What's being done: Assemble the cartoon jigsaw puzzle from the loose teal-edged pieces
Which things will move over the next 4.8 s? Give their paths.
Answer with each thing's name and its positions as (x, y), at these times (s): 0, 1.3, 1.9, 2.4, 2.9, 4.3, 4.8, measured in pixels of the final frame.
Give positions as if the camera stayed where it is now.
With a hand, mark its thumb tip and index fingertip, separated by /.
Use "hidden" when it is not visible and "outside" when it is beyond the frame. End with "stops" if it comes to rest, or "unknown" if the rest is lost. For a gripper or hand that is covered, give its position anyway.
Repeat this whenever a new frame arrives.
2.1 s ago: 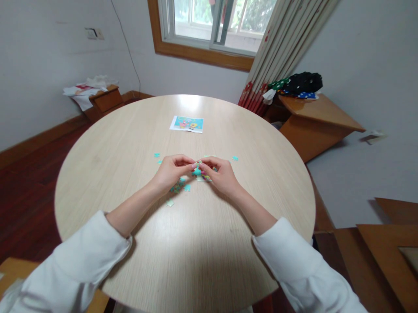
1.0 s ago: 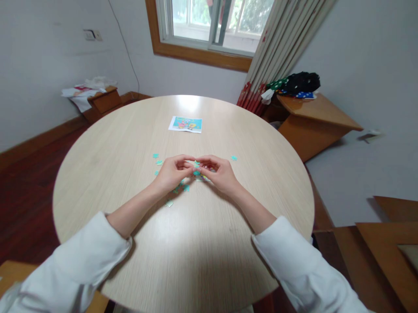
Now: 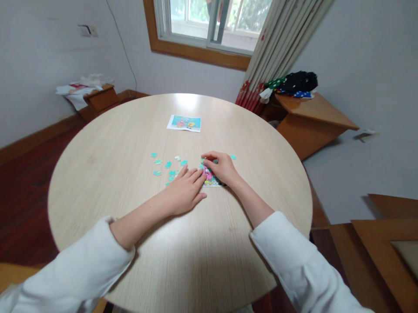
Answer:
left hand: (206, 194)/(207, 177) (170, 156)/(164, 165) (156, 158)/(154, 158) (157, 176)/(158, 174) (157, 174)/(158, 173) (160, 166)/(159, 165) (166, 161)/(165, 158)
right hand: (204, 161)/(199, 159) (213, 156)/(207, 157) (213, 158)/(207, 159) (213, 158)/(207, 159) (211, 159)/(206, 160) (209, 163)/(204, 160) (209, 163)/(205, 160)

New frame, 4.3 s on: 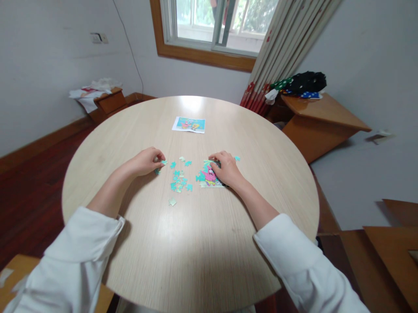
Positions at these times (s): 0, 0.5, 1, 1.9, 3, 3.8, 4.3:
teal and yellow-green puzzle piece: (164, 163) (166, 156) (172, 155) (199, 162) (199, 162) (200, 159) (202, 160)
left hand: (164, 165)/(164, 164) (170, 161)/(169, 158) (175, 155)/(170, 155) (198, 162)/(198, 164) (198, 161)/(197, 163) (199, 157)/(199, 157) (198, 163)/(202, 160)

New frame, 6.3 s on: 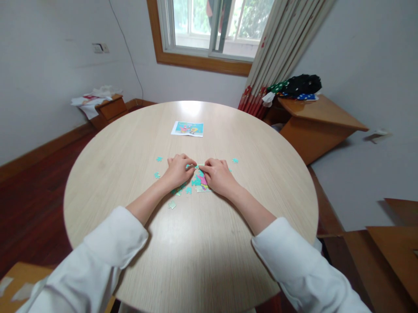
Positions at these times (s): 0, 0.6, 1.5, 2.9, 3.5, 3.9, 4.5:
teal puzzle piece: (157, 175) (157, 175) (157, 175) (157, 175) (159, 174) (158, 174) (185, 161)
left hand: (193, 168)/(196, 167) (196, 170)/(200, 173) (155, 155)/(154, 160) (156, 179)/(154, 175) (155, 179)/(155, 176) (159, 178)/(158, 174) (188, 164)/(186, 161)

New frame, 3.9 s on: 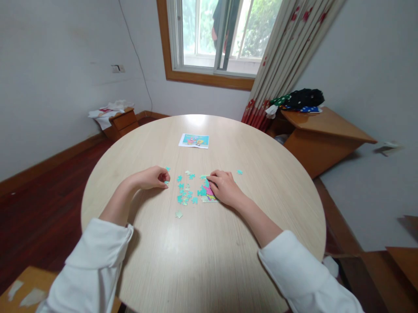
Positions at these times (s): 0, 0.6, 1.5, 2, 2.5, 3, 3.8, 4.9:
teal puzzle piece: (167, 183) (192, 172) (201, 177) stops
left hand: (168, 187)/(166, 184) (195, 174)/(193, 171) (202, 178)/(200, 177) (203, 178)/(200, 179) (203, 178)/(200, 179) (201, 179)/(201, 178) (194, 178)/(200, 180) (172, 170)/(171, 172)

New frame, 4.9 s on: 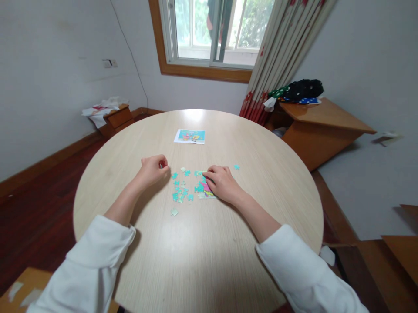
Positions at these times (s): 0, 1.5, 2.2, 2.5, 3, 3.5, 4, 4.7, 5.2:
pale green patterned puzzle piece: (182, 194) (184, 196) (188, 182) (224, 165) (223, 170) (221, 172) (221, 172) (221, 173) hidden
left hand: (167, 167)/(166, 169) (170, 174)/(165, 175) (171, 175)/(166, 176) (170, 175)/(166, 176) (170, 175)/(166, 176) (170, 174)/(166, 175) (171, 175)/(166, 176) (170, 171)/(165, 173) (156, 161)/(156, 164)
right hand: (207, 179)/(202, 179) (184, 205)/(184, 204) (197, 186)/(189, 186) (221, 162)/(221, 162) (221, 167)/(223, 166) (222, 171)/(220, 171) (221, 171)/(219, 173) (222, 171)/(221, 172) (222, 172)/(223, 173)

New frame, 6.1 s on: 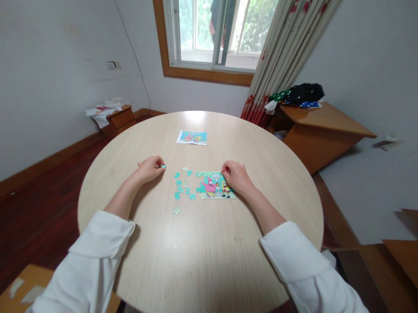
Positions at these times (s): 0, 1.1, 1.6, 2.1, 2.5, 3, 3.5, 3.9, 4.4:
teal puzzle piece: (177, 197) (176, 189) (174, 189) (174, 187) (183, 176) (198, 186) (199, 191) stops
left hand: (165, 168)/(163, 168) (175, 188)/(173, 187) (171, 192)/(169, 190) (172, 189)/(171, 188) (186, 178)/(184, 182) (198, 190)/(193, 189) (186, 193)/(195, 193) (189, 195)/(198, 197) (190, 195)/(194, 199)
right hand: (225, 172)/(223, 174) (222, 172)/(222, 174) (222, 172)/(221, 174) (222, 172)/(221, 174) (211, 176)/(209, 177) (200, 186)/(199, 191) (202, 190)/(203, 196) (202, 192)/(203, 198) (201, 195)/(200, 200)

